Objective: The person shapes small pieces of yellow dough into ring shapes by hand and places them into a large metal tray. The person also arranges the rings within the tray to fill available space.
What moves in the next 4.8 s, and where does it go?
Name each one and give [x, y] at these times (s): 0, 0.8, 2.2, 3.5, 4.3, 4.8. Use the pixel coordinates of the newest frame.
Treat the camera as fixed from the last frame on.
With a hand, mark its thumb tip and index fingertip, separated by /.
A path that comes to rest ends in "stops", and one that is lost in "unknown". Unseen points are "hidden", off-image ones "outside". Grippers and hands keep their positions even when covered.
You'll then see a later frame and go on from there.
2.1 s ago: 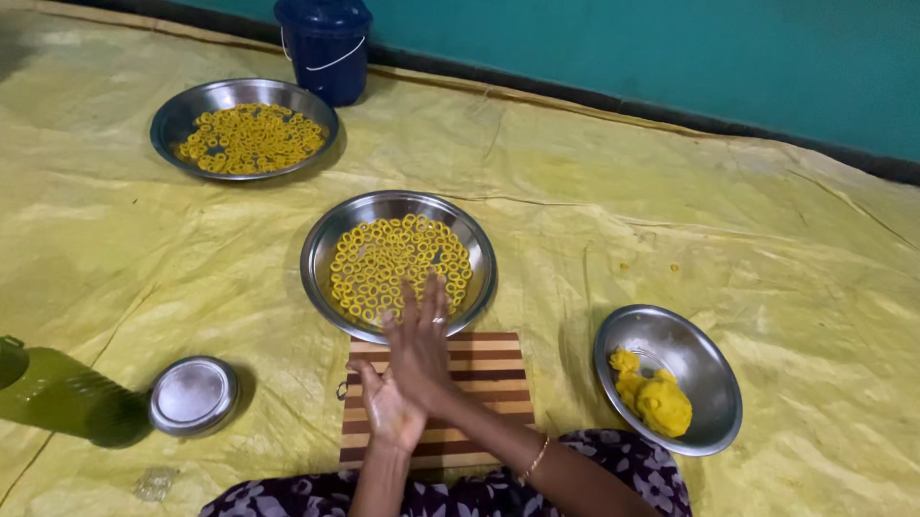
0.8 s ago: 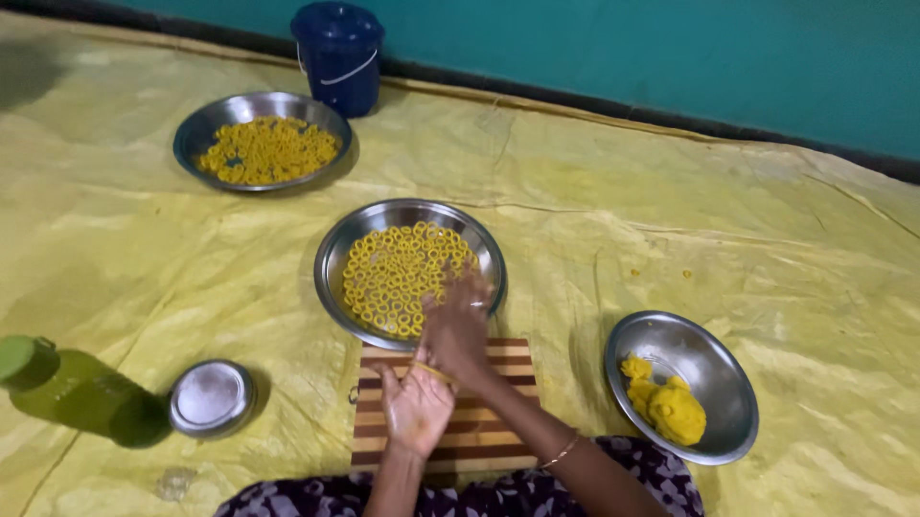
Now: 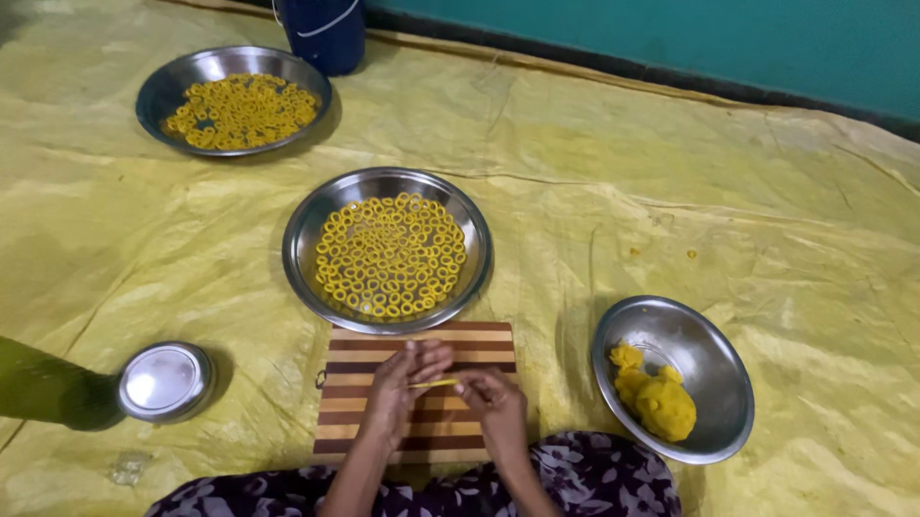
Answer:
small piece of yellow dough: [436, 383] [465, 377] [462, 385] [459, 378] stops
left hand: [412, 342]/[438, 344] [455, 395]/[458, 395] [452, 391]/[458, 378] [447, 378]/[451, 373] stops
right hand: [462, 389]/[457, 378] [476, 373]/[475, 362] [467, 382]/[469, 374] stops

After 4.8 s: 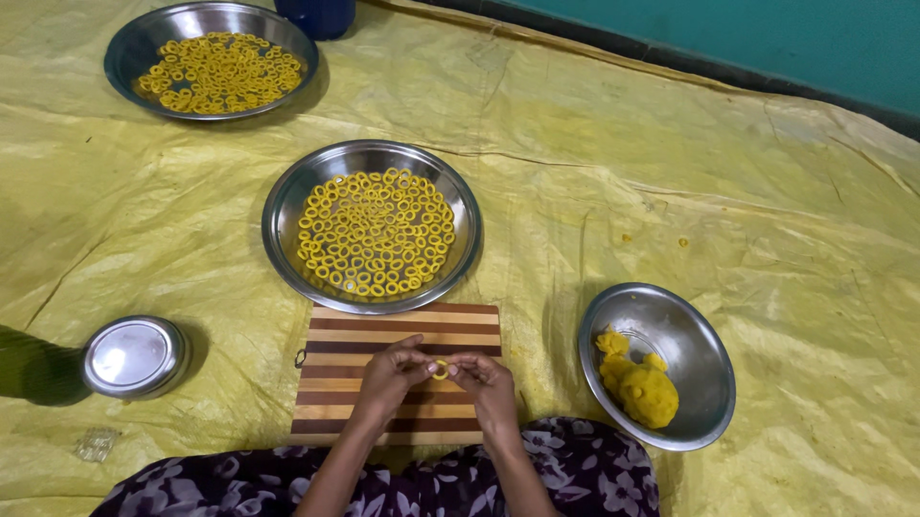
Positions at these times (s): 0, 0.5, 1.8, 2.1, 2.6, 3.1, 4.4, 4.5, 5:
large steel tray of dough rings: [371, 225] [371, 225] [378, 226] [434, 279] [509, 479] [497, 472] [487, 460] stops
left hand: [432, 367]/[434, 362] [442, 365]/[436, 358] [344, 312]/[341, 301] [285, 305]/[282, 302] [411, 372]/[425, 340] [404, 386]/[416, 350] [392, 383]/[403, 348] stops
right hand: [453, 369]/[448, 361] [447, 370]/[446, 362] [451, 267]/[454, 269] [558, 341]/[551, 339] outside outside outside outside outside

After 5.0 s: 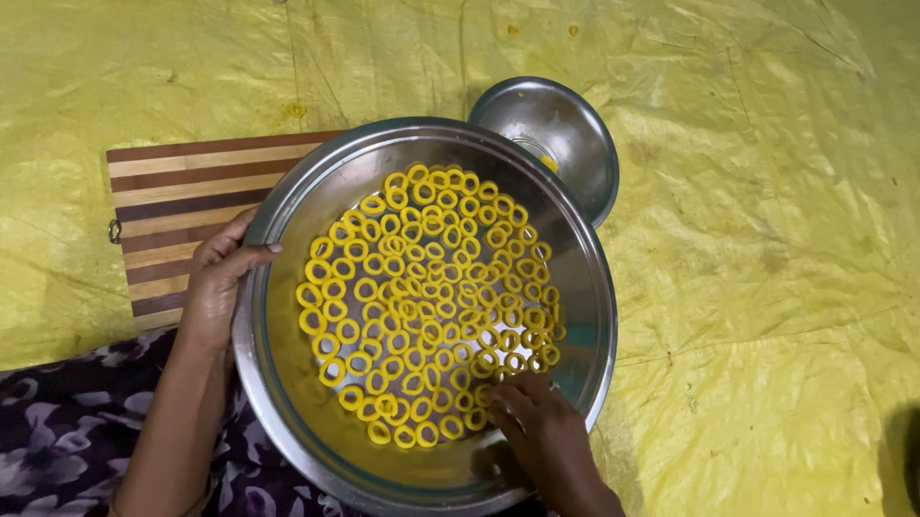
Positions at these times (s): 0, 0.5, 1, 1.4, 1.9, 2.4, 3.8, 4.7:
large steel tray of dough rings: [424, 317] [424, 317] [426, 318] [429, 319] [427, 318] [414, 306] [413, 279] [415, 282]
yellow dough ring: hidden hidden hidden hidden [483, 436] [465, 415] [446, 384] hidden
left hand: [277, 253]/[282, 206] [276, 254]/[280, 205] [280, 254]/[286, 206] [281, 255]/[284, 205] [280, 255]/[286, 207] [254, 245]/[259, 195] [232, 236]/[234, 188] [236, 235]/[234, 187]
right hand: [494, 412]/[492, 393] [494, 394]/[498, 381] [483, 434]/[486, 408] [499, 449]/[497, 429] [506, 427]/[504, 408] [503, 430]/[497, 419] [444, 359]/[451, 347] [431, 377]/[435, 362]

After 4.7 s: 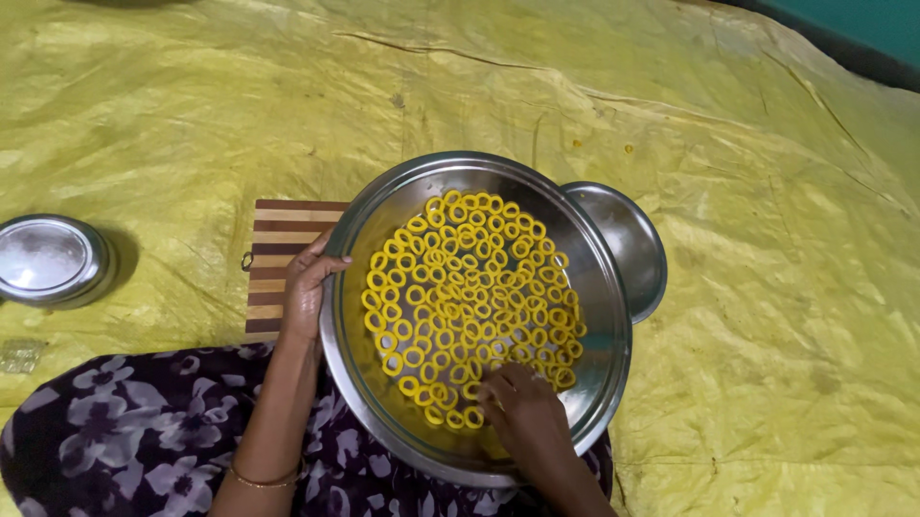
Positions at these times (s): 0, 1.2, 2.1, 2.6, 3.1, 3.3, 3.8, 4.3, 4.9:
right hand: [482, 402]/[488, 388] [462, 411]/[461, 397] [454, 412]/[453, 394] [465, 410]/[465, 400] [456, 403]/[454, 387] [461, 389]/[461, 376] [478, 435]/[475, 425] [474, 432]/[471, 411] [453, 424]/[446, 416]

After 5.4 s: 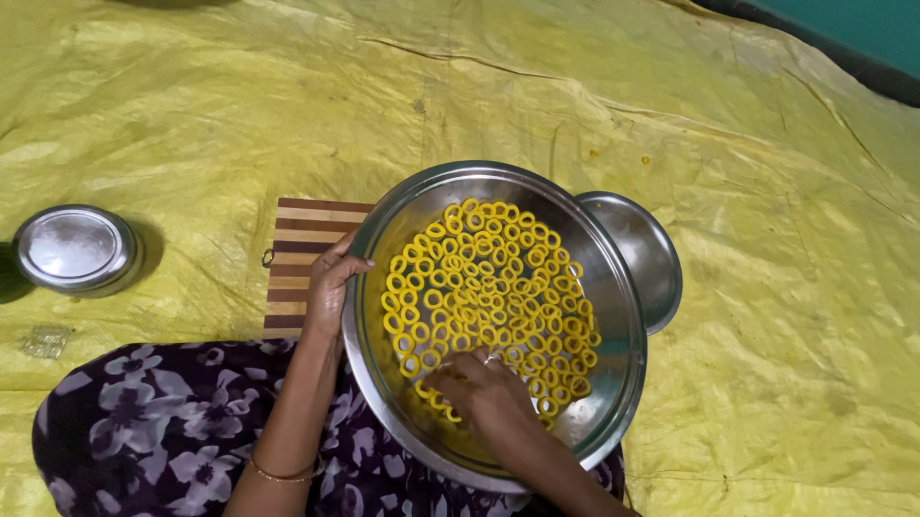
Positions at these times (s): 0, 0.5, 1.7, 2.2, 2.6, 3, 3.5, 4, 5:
right hand: [455, 398]/[431, 379] [451, 396]/[423, 382] [469, 388]/[456, 375] [450, 387]/[449, 369] [446, 367]/[441, 357] [449, 369]/[443, 363] [443, 391]/[437, 374] [426, 373]/[414, 355] [423, 369]/[418, 354]

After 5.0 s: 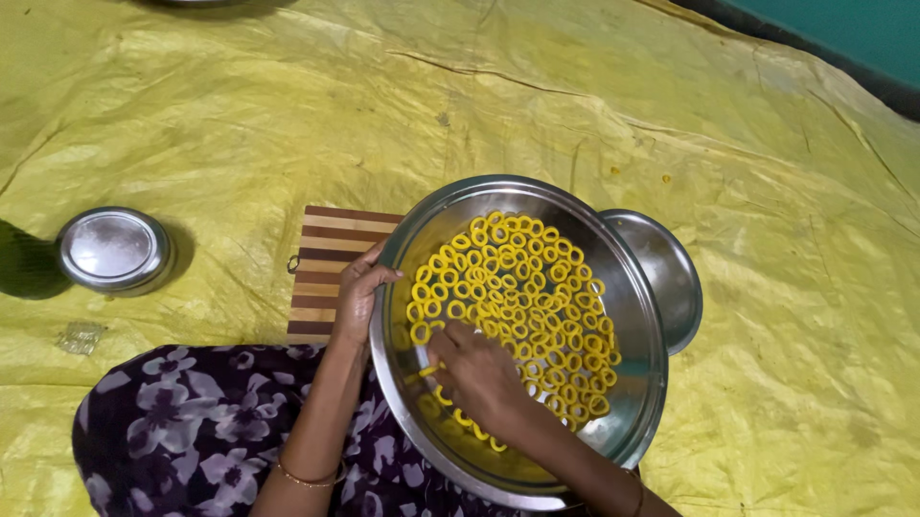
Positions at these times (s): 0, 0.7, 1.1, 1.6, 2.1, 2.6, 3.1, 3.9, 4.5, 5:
large steel tray of dough rings: [519, 342] [521, 342] [519, 342] [520, 341] [519, 343] [520, 343] [521, 342] [521, 341] [519, 306] [519, 286]
right hand: [444, 375]/[440, 360] [457, 359]/[453, 349] [453, 371]/[451, 355] [444, 327]/[441, 318] [428, 347]/[431, 335] [454, 359]/[438, 353] [444, 377]/[443, 362] [426, 326]/[425, 314] [434, 299]/[422, 286] [433, 272]/[441, 247]

